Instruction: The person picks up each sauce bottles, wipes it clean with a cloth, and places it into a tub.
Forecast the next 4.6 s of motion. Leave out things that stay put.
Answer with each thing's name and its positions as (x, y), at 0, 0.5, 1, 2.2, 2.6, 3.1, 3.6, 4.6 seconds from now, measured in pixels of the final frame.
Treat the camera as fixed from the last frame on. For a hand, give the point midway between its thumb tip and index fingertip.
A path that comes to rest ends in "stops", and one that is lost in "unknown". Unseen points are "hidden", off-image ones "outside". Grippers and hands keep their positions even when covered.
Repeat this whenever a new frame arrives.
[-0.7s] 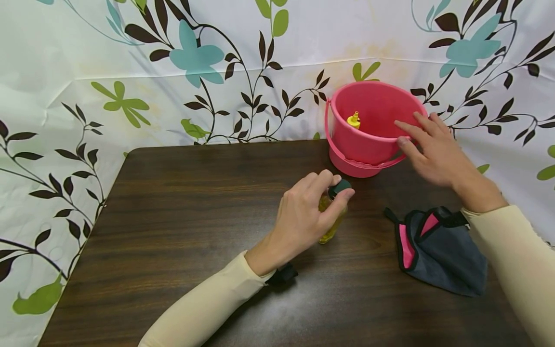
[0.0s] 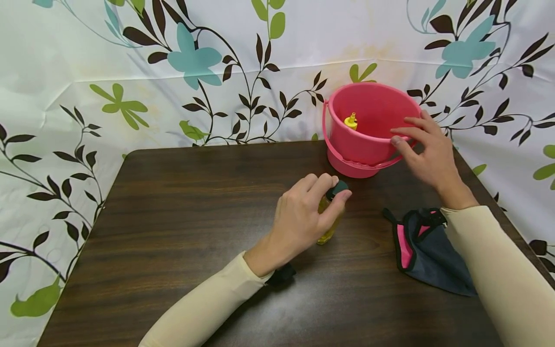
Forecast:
yellow oil bottle with dark green cap: (330, 213) (331, 214) (329, 213) (327, 211) (328, 209) (331, 195) (341, 164) (369, 103)
left hand: (333, 192) (337, 190) (341, 195) (335, 195) (336, 194) (340, 176) (354, 131) (393, 44)

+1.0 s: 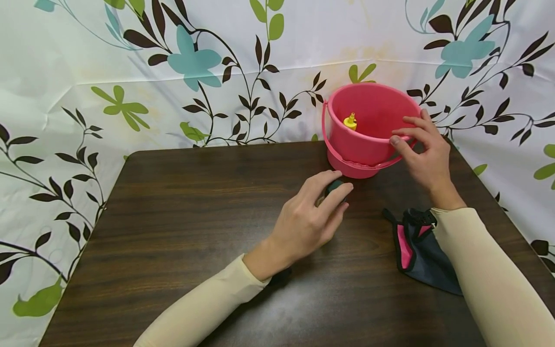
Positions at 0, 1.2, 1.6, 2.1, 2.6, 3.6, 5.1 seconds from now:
yellow oil bottle with dark green cap: (328, 213) (326, 211) (327, 209) (330, 195) (339, 164) (367, 103) (383, 85)
left hand: (340, 196) (334, 195) (335, 194) (339, 176) (352, 132) (390, 45) (402, 17)

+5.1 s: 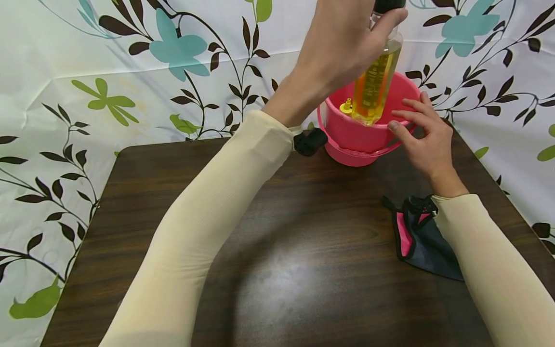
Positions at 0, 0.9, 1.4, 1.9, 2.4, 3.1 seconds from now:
yellow oil bottle with dark green cap: (378, 67) (379, 83) (363, 102) (353, 116) stops
left hand: outside (401, 27) (376, 69) (356, 102) stops

